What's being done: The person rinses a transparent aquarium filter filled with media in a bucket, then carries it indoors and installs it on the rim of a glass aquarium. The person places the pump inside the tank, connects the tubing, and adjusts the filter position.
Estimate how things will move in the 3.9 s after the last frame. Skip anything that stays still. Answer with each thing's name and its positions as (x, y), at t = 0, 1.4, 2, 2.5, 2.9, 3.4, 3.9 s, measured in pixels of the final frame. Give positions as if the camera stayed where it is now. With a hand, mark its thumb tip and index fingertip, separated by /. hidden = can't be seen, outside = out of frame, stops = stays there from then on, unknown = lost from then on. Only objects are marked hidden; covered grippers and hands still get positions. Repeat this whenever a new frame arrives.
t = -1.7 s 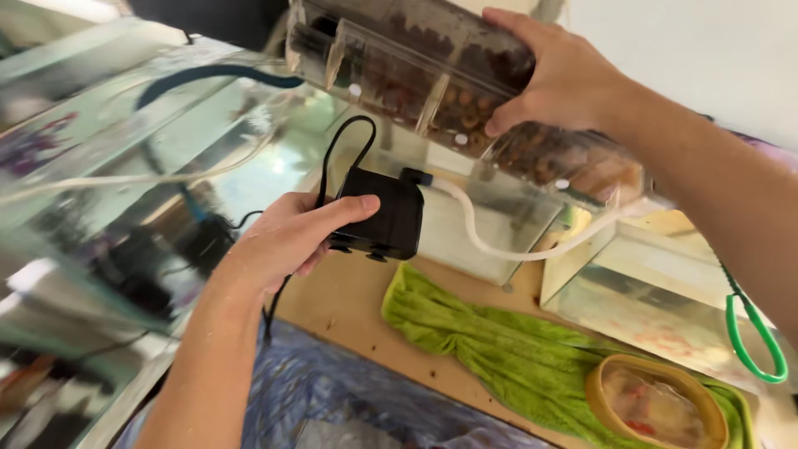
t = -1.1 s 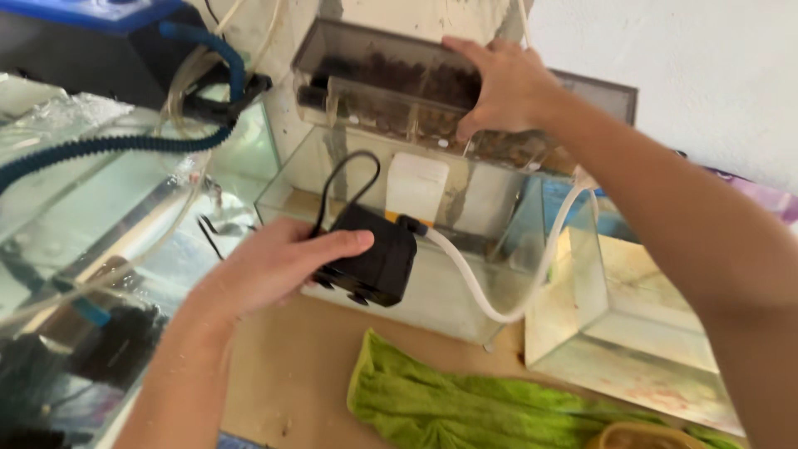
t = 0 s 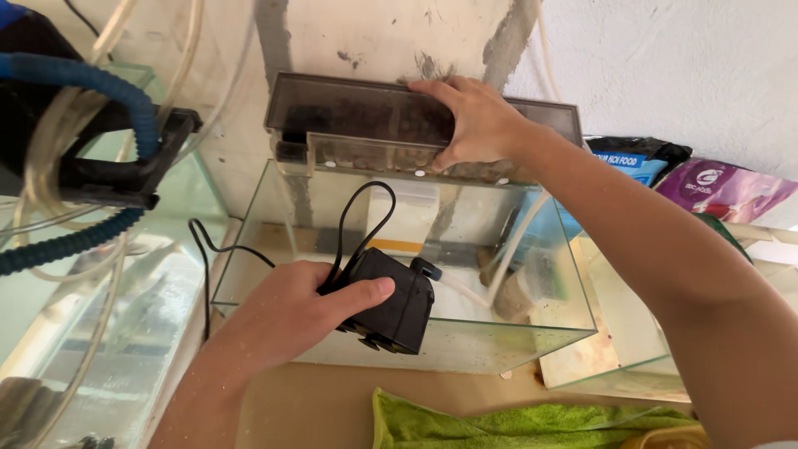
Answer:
transparent filter box with media: (421, 130) (416, 130) (406, 153) stops
black water pump with cord and tube: (389, 302) (403, 339) (396, 343) (396, 341) (395, 346) (395, 345) (394, 339)
left hand: (384, 286)/(353, 315) (404, 343)/(383, 334) (394, 342)/(368, 332) (392, 346)/(363, 334) (392, 347)/(365, 334) (391, 349)/(360, 340) (390, 340)/(364, 332)
right hand: (437, 173)/(413, 83) (430, 173)/(407, 88) (426, 187)/(396, 109) (420, 188)/(399, 115) (422, 187)/(401, 117) (421, 187)/(407, 122) (428, 175)/(427, 137)

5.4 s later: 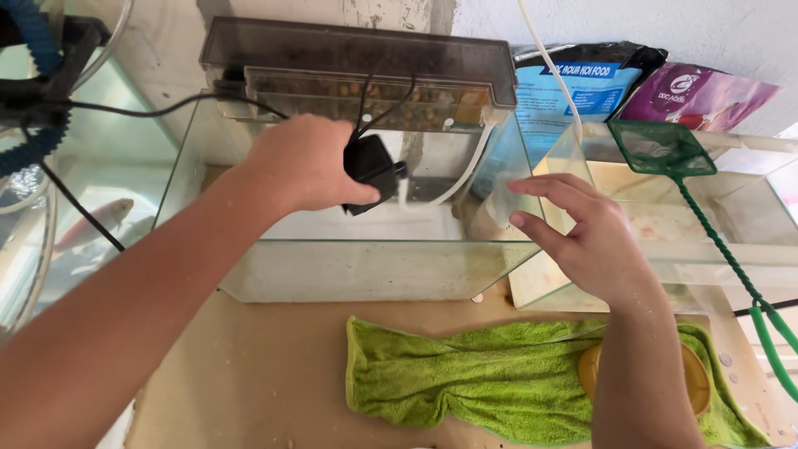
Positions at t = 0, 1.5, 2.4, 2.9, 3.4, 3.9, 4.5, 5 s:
black water pump with cord and tube: (369, 173) (339, 153) (367, 250) (362, 254) (361, 254) (356, 249) stops
left hand: (371, 201)/(343, 161) (329, 161)/(289, 114) (305, 159)/(292, 172) (303, 161)/(293, 176) (303, 163)/(295, 180) (240, 79)/(227, 99) (218, 50)/(205, 88) (213, 53)/(211, 89)
right hand: (518, 219)/(514, 187) (373, 183)/(354, 142) (386, 268)/(378, 236) (382, 271)/(377, 255) (371, 270)/(352, 257) (432, 165)/(437, 163) (510, 69)/(497, 92) (509, 74)/(496, 92)

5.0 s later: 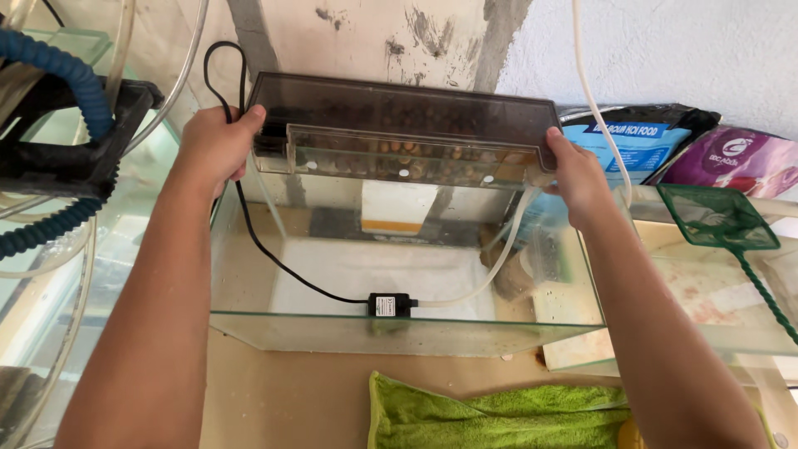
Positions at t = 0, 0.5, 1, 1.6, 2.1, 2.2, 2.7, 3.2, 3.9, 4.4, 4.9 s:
left hand: (259, 108)/(254, 141) (263, 105)/(256, 136) (229, 128)/(250, 143) (232, 141)/(245, 148) (222, 134)/(242, 148) (221, 122)/(242, 143) (254, 94)/(276, 110) (257, 83)/(278, 99) (259, 89)/(277, 108) (253, 98)/(261, 108) (258, 106)/(269, 115)
right hand: (554, 132)/(536, 146) (553, 134)/(535, 144) (583, 165)/(546, 150) (561, 173)/(543, 151) (573, 154)/(535, 147) (580, 140)/(524, 142) (566, 131)/(522, 135) (567, 127)/(521, 134) (569, 128)/(527, 133) (575, 124)/(535, 135) (567, 127)/(528, 137)

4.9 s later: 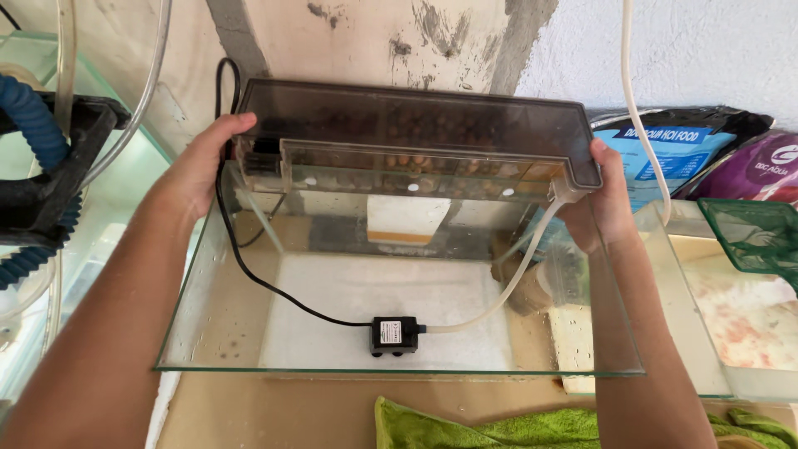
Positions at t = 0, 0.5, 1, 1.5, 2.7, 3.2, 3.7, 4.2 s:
left hand: (247, 118)/(260, 125) (248, 110)/(269, 124) (248, 113)/(266, 127) (240, 107)/(263, 124) outside (297, 387)/(349, 388) (300, 366)/(364, 347) (299, 364)/(358, 351)
right hand: (599, 139)/(551, 147) (598, 140)/(547, 144) (600, 150)/(545, 154) (612, 149)/(544, 154) (662, 292)/(588, 266) (632, 307)/(597, 251) (608, 316)/(592, 244) (606, 311)/(593, 243)

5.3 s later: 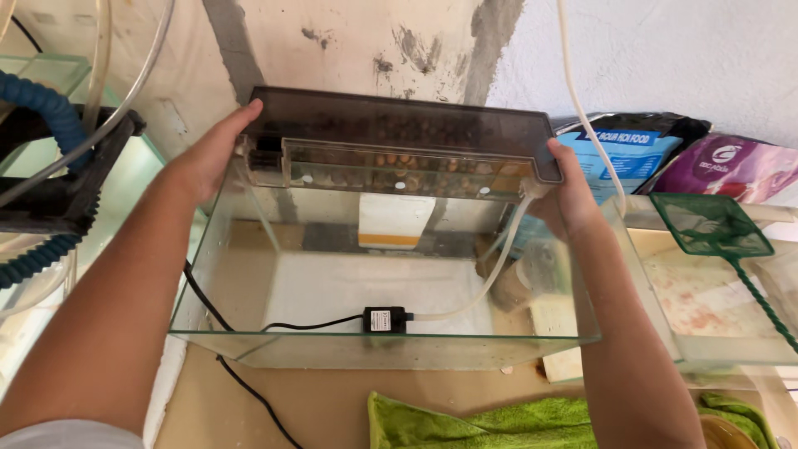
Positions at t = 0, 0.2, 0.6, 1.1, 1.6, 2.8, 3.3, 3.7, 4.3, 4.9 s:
left hand: (256, 102)/(271, 116) (246, 98)/(273, 124) (247, 106)/(267, 125) (246, 107)/(268, 131) (205, 107)/(260, 144) (229, 116)/(273, 147) (246, 112)/(274, 132) (252, 115)/(281, 133) (250, 120)/(266, 129) (251, 121)/(273, 132)
right hand: (556, 144)/(512, 152) (554, 143)/(513, 151) (555, 146)/(513, 151) (556, 145)/(513, 152) (578, 173)/(533, 168) (574, 154)/(530, 171) (561, 143)/(517, 150) stops

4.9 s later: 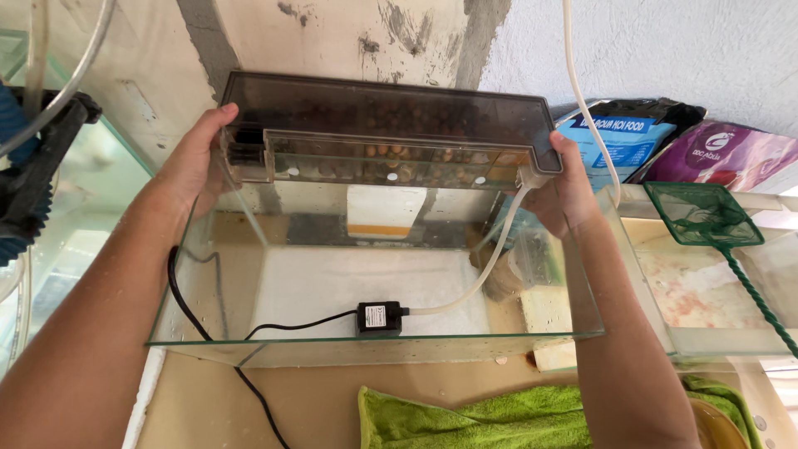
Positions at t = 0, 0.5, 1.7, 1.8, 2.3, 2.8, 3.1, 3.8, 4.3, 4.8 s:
left hand: (230, 108)/(254, 120) (225, 105)/(255, 119) (141, 358)/(179, 317) (151, 353)/(172, 321) (158, 340)/(187, 302) (163, 338)/(195, 303) (141, 374)/(153, 381) (243, 94)/(246, 112) (239, 90)/(260, 112) (238, 89)/(263, 121)
right hand: (558, 134)/(508, 140) (568, 132)/(517, 139) (583, 237)/(541, 214) (577, 238)/(541, 213) (587, 240)/(544, 217) (628, 300)/(568, 264) (625, 266)/(593, 241) (547, 124)/(528, 128) (552, 130)/(507, 140) (607, 180)/(549, 180)

